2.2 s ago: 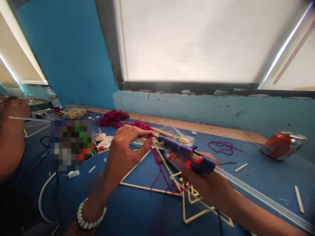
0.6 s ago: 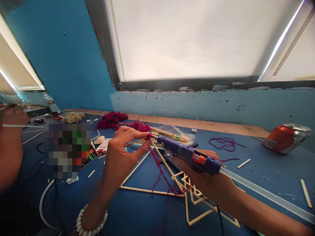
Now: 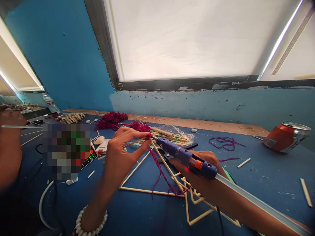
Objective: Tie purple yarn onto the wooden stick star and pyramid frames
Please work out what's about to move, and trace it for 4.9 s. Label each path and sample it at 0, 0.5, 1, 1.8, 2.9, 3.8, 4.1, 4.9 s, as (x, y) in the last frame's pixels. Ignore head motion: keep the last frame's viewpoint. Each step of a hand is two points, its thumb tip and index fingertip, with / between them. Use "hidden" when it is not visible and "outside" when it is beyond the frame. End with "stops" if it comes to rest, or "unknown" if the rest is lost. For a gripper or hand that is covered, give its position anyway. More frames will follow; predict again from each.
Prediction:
blue hot glue gun: (187, 158) (190, 157) (195, 156) (188, 165) (182, 170) stops
right hand: (173, 163)/(194, 174) (175, 162)/(196, 173) (177, 160)/(194, 172) (174, 168)/(191, 177) (176, 168)/(184, 177) (177, 170)/(185, 179) stops

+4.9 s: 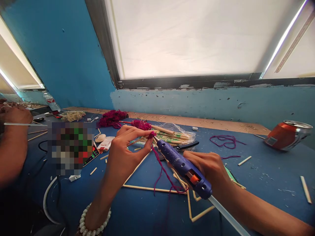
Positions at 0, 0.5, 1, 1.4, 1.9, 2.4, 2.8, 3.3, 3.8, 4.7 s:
blue hot glue gun: (184, 168) (189, 170) (201, 166) (212, 158) (201, 161) (196, 142) (192, 127) (192, 130) (193, 128) (190, 131)
left hand: (151, 138)/(154, 134) (152, 138)/(155, 133) (151, 139)/(153, 131) (148, 135)/(150, 132) stops
right hand: (180, 166)/(187, 175) (186, 166)/(194, 176) (186, 165)/(200, 174) (190, 157)/(210, 170) (184, 165)/(202, 171) unknown

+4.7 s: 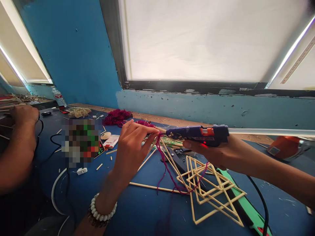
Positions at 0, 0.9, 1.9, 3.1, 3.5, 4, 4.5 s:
blue hot glue gun: (199, 134) (201, 136) (199, 136) hidden (224, 134) (214, 137) (207, 143)
wooden stick pyramid frame: (158, 168) (159, 168) (159, 169) (159, 168) (159, 168) (154, 165) (146, 168)
purple yarn strand: (165, 165) (165, 164) (166, 165) (166, 165) (166, 165) (159, 164) (145, 170)
left hand: (158, 134)/(159, 135) (158, 139)/(162, 135) (160, 141)/(162, 135) (141, 143)/(144, 144) (149, 158)/(145, 153) (146, 150)/(143, 149) (135, 149)/(138, 152)

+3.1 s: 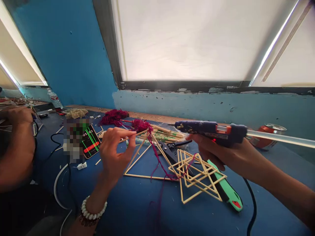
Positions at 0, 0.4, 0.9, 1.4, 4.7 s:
blue hot glue gun: hidden (199, 124) (194, 128) (189, 134) (178, 135)
wooden stick pyramid frame: (151, 159) (151, 159) (147, 156) (139, 160) (158, 163)
purple yarn strand: (157, 156) (157, 156) (151, 155) (139, 161) (143, 167)
left hand: (134, 136)/(137, 136) (142, 150)/(139, 147) (140, 143)/(137, 143) (130, 143)/(133, 146) (147, 146)/(142, 130)

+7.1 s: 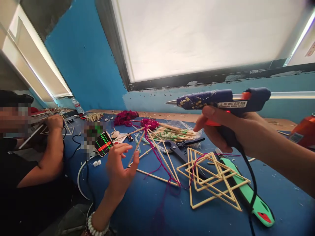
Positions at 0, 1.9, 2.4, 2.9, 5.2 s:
blue hot glue gun: (222, 104) hidden hidden (196, 134) hidden
wooden stick pyramid frame: (153, 159) (138, 163) (139, 165) (134, 147) (145, 151)
purple yarn strand: (158, 157) (147, 157) (148, 159) (150, 145) (150, 150)
left hand: (137, 151)/(132, 145) (68, 192)/(88, 198) (116, 159)/(115, 167) (104, 139)/(101, 152) (133, 147)/(136, 140)

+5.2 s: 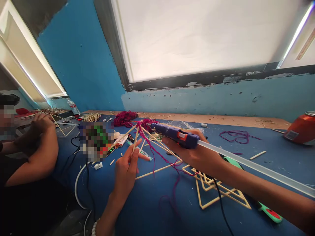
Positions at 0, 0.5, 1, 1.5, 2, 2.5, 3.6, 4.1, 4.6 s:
blue hot glue gun: hidden hidden hidden (185, 164) (180, 170) (181, 171) (182, 172) (181, 170) (179, 171)
wooden stick pyramid frame: (150, 153) (155, 168) (156, 174) (155, 176) (156, 176) (155, 177) (156, 177) (136, 169) (139, 170)
purple yarn strand: (155, 152) (162, 166) (160, 171) (162, 170) (157, 169) (156, 169) (163, 168) (169, 169) (175, 186)
left hand: (139, 149)/(141, 142) (138, 151)/(145, 148) (139, 155)/(145, 165) (140, 157)/(146, 151) (139, 160)/(146, 151) (138, 161)/(144, 151) (140, 163)/(146, 155) (140, 159)/(144, 151) (144, 162)/(149, 155)

